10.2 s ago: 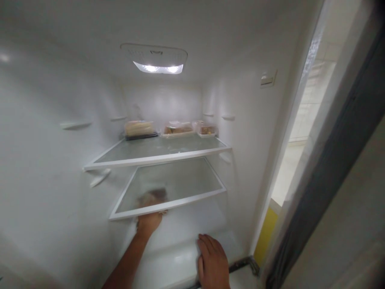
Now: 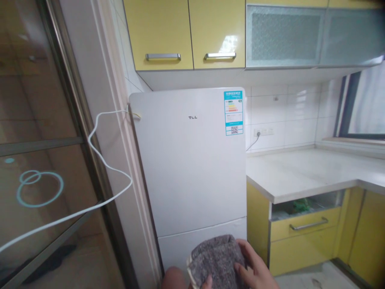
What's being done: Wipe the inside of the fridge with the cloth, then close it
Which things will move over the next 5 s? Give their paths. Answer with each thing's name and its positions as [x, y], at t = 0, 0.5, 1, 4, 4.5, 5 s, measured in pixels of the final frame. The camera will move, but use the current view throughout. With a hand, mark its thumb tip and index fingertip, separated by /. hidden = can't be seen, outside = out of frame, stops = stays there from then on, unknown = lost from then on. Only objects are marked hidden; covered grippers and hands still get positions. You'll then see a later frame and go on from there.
brown patterned cloth: [217, 262] [235, 265] [243, 278] [272, 182] stops
right hand: [235, 263]/[231, 244] [230, 278]/[222, 260] [230, 257]/[232, 258] [274, 194]/[271, 187] [233, 272]/[231, 266] [247, 261]/[246, 255]

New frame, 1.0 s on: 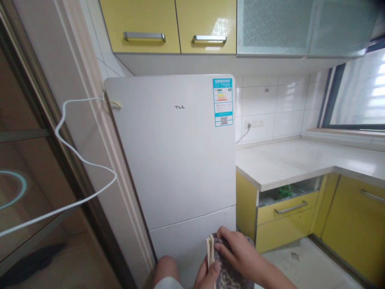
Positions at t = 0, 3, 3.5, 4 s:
brown patterned cloth: [227, 265] [259, 172] stops
left hand: [215, 262]/[219, 249] [216, 249]/[219, 248] unknown
right hand: [217, 245]/[219, 246] [261, 183]/[259, 177] [221, 256]/[220, 251] [234, 245]/[233, 240]

